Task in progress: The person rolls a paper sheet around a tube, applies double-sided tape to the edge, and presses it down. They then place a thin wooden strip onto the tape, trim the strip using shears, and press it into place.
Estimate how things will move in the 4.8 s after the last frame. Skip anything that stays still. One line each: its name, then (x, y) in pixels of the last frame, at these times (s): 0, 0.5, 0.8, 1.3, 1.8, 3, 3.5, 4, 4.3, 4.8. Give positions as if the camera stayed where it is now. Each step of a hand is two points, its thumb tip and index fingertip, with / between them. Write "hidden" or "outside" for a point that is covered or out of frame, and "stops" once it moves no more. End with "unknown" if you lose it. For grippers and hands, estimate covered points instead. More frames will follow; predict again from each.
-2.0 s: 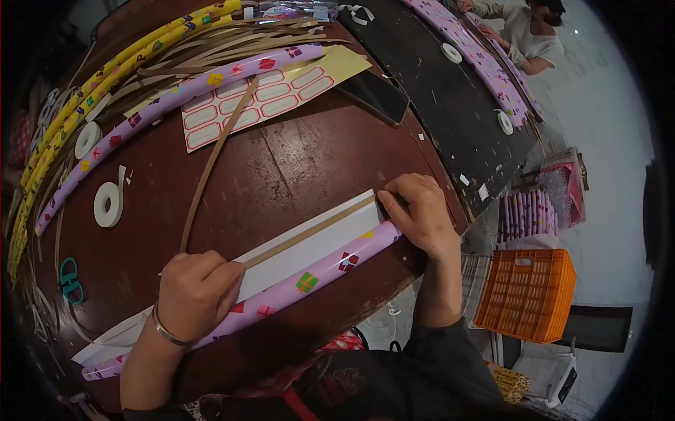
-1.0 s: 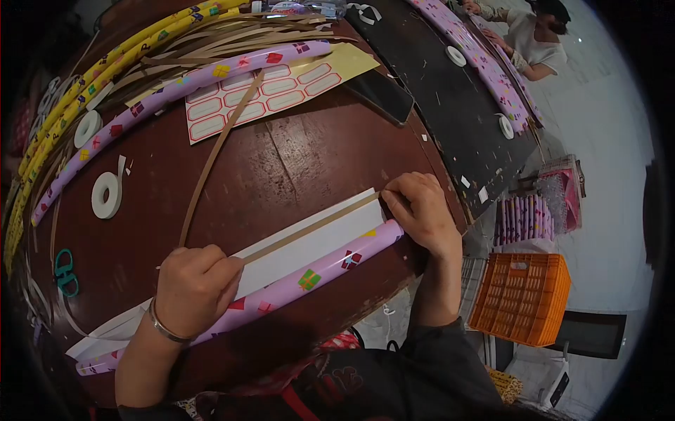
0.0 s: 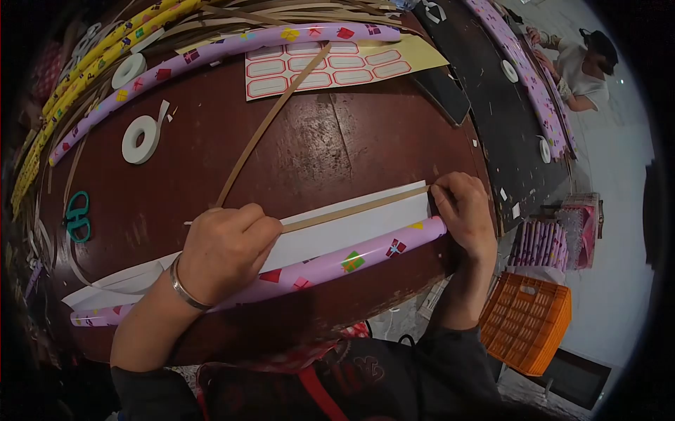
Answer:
thin brown wooden strip: (295, 225) (295, 224) (295, 225) (295, 225) (295, 225) (288, 229) (233, 234) (154, 274) (162, 272) (167, 270)
left hand: (269, 233)/(270, 233) (268, 232)/(267, 233) (269, 232)/(266, 235) (271, 234)/(268, 235) (272, 234)/(269, 235) (272, 237)/(266, 235) (210, 246)/(201, 243) (96, 300)/(91, 297) (102, 296)/(98, 295) (143, 287)/(129, 275)
right hand: (437, 190)/(439, 190) (436, 190)/(439, 189) (436, 189)/(439, 188) (437, 189)/(440, 189) (463, 188)/(467, 188) (305, 288)/(309, 244) stops

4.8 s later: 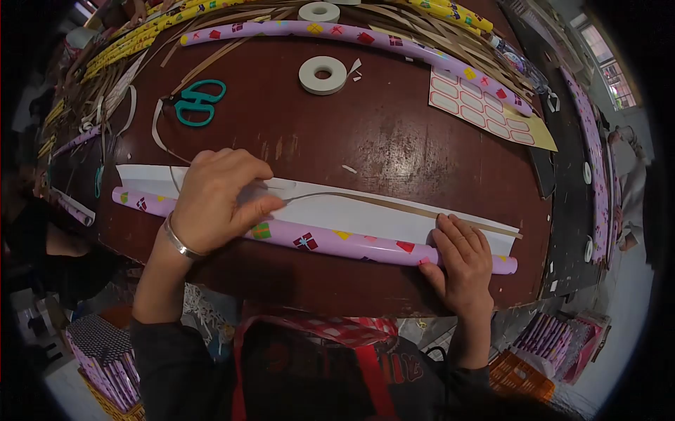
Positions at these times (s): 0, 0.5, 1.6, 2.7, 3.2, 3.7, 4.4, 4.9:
thin brown wooden strip: (306, 196) (296, 186) (286, 183) (271, 178) (256, 164) (317, 174) (371, 181) (410, 195)
left hand: (270, 198)/(261, 179) (224, 174)/(221, 170) (253, 211)/(246, 206) (256, 162)/(250, 155) (256, 173)/(247, 165) (263, 191)/(247, 171) (259, 192)/(245, 175) (259, 194)/(245, 177)
right hand: (417, 265)/(437, 234) (418, 265)/(438, 233) (419, 263)/(438, 236) (386, 239)/(397, 214) (286, 172)/(290, 165) (340, 165)/(351, 167) (399, 185)/(406, 190) (447, 199)/(456, 207)

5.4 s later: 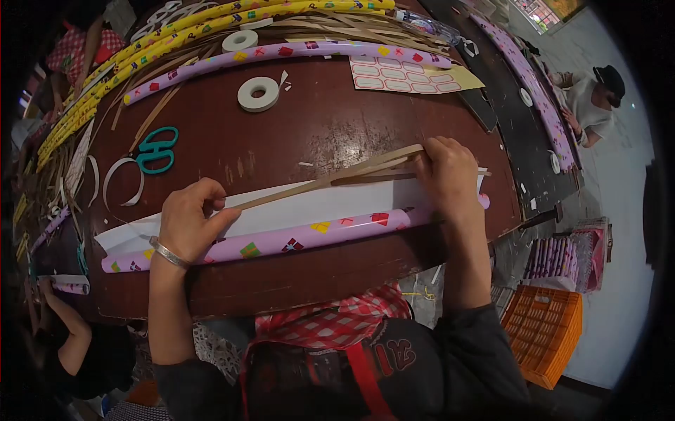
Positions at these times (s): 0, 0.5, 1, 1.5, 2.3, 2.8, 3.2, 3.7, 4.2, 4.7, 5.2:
thin brown wooden strip: (385, 162) (411, 158) (426, 153) (447, 152) (393, 80) (361, 89) (369, 78) (351, 75) (279, 116) (265, 209) (273, 198)
curled white tape backing strip: (116, 164) (116, 164) (116, 164) (116, 164) (116, 164) (116, 164) (163, 172) (140, 161) stops
left hand: (235, 213)/(218, 201) (234, 215)/(218, 203) (234, 216)/(218, 202) (234, 216)/(222, 201) (237, 220)/(222, 202) (228, 213)/(221, 201) (149, 169)/(150, 166) (351, 108)/(345, 96) (147, 210)/(153, 202) (133, 264)/(142, 283) (151, 252)/(155, 268)
right hand: (418, 154)/(428, 158) (456, 140)/(464, 146) (476, 127)/(481, 136) (505, 124)/(503, 135) (401, 38)/(393, 21) (369, 43)/(379, 43) (371, 33)/(382, 38) (365, 37)/(376, 42) (346, 53)/(362, 49) (333, 57)/(356, 58) (384, 109)/(400, 104)

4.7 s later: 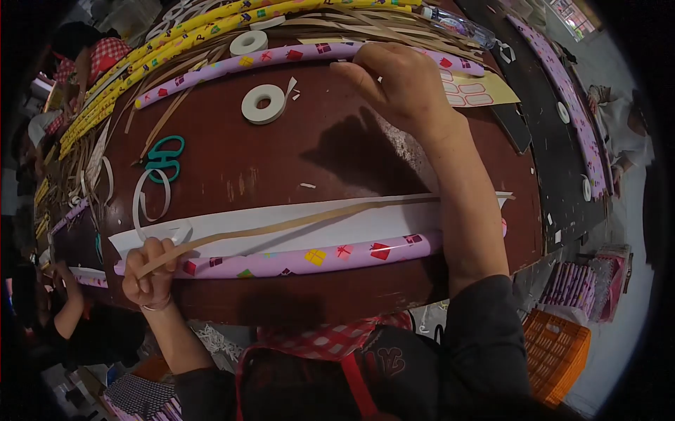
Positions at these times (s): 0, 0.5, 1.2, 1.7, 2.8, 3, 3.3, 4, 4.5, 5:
thin brown wooden strip: (264, 229) (271, 220) (286, 222) (287, 194) (381, 92) (492, 102) (547, 134) (263, 202) (288, 207) (274, 210)
curled white tape backing strip: (142, 179) (142, 179) (142, 179) (142, 179) (142, 179) (142, 179) (142, 179) (142, 179) (142, 179) (140, 196)
left hand: (134, 279)/(144, 294) (150, 270)/(155, 282) (116, 275)/(128, 286) (72, 219)/(88, 233) unknown
right hand: (335, 70)/(365, 68) (390, 137)/(408, 132) (385, 253)/(394, 214) (391, 249)/(403, 216) (414, 235)/(417, 210) (410, 235)/(419, 213) (410, 236)/(418, 214) (413, 236)/(419, 212) (414, 238)/(419, 211) (418, 240)/(425, 210)

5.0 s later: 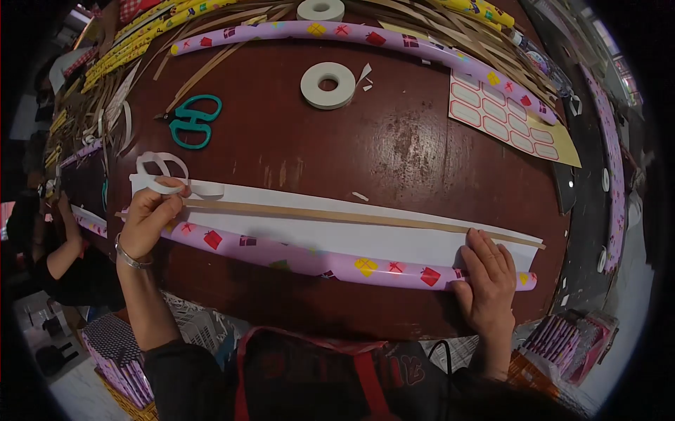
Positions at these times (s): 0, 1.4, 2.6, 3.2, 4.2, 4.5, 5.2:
thin brown wooden strip: (316, 215) (313, 212) (400, 221) (371, 217) (380, 223) (394, 223) (393, 223)
tube rolled in purple gift paper: (337, 259) (337, 259) (337, 259) (337, 259) (382, 265) (397, 262) (399, 264)
curled white tape backing strip: (158, 160) (188, 153) (192, 149) (205, 130) (224, 125) stops
left hand: (174, 201)/(174, 211) (195, 195)/(188, 199) (188, 185)/(180, 179) (196, 186)/(193, 183) (376, 304)/(393, 265) (380, 295)/(401, 256) (379, 292)/(398, 261)

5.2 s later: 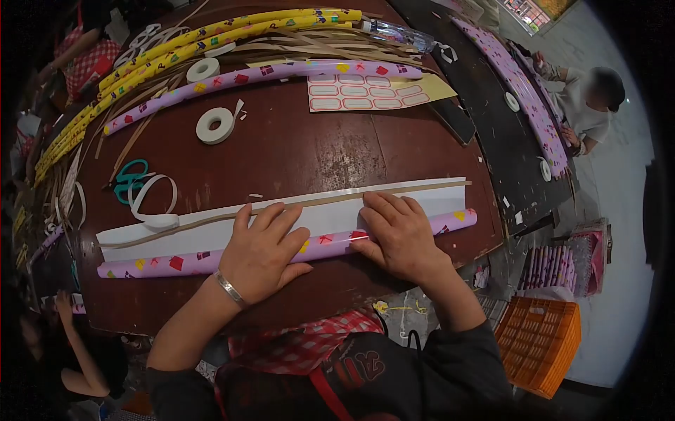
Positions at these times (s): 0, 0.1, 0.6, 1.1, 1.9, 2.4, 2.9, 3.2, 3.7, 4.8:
thin brown wooden strip: (285, 205) (285, 206) (286, 205) (280, 207) (304, 203) (271, 209) (260, 211) (256, 212) (250, 210) (223, 216)
tube rolled in purple gift paper: (312, 242) (312, 242) (277, 249) (281, 252) (336, 237) (270, 253) (258, 253) (249, 253) (241, 251) (270, 243)
left hand: (303, 270)/(302, 234) (302, 270)/(302, 234) (363, 270)/(369, 212) (369, 264)/(375, 203) (343, 261)/(345, 220) (342, 262)/(339, 223) (320, 266)/(313, 229) (305, 269)/(296, 233) (294, 267)/(280, 231) (214, 243)/(205, 225)
right hand: (354, 245)/(369, 215) (355, 244)/(373, 213) (363, 243)/(378, 207) (365, 243)/(376, 206) (476, 175)/(476, 174) (463, 178)/(465, 186) (461, 178)/(466, 186) (462, 177)/(468, 186) (474, 174)/(481, 168) (282, 262)/(273, 226)

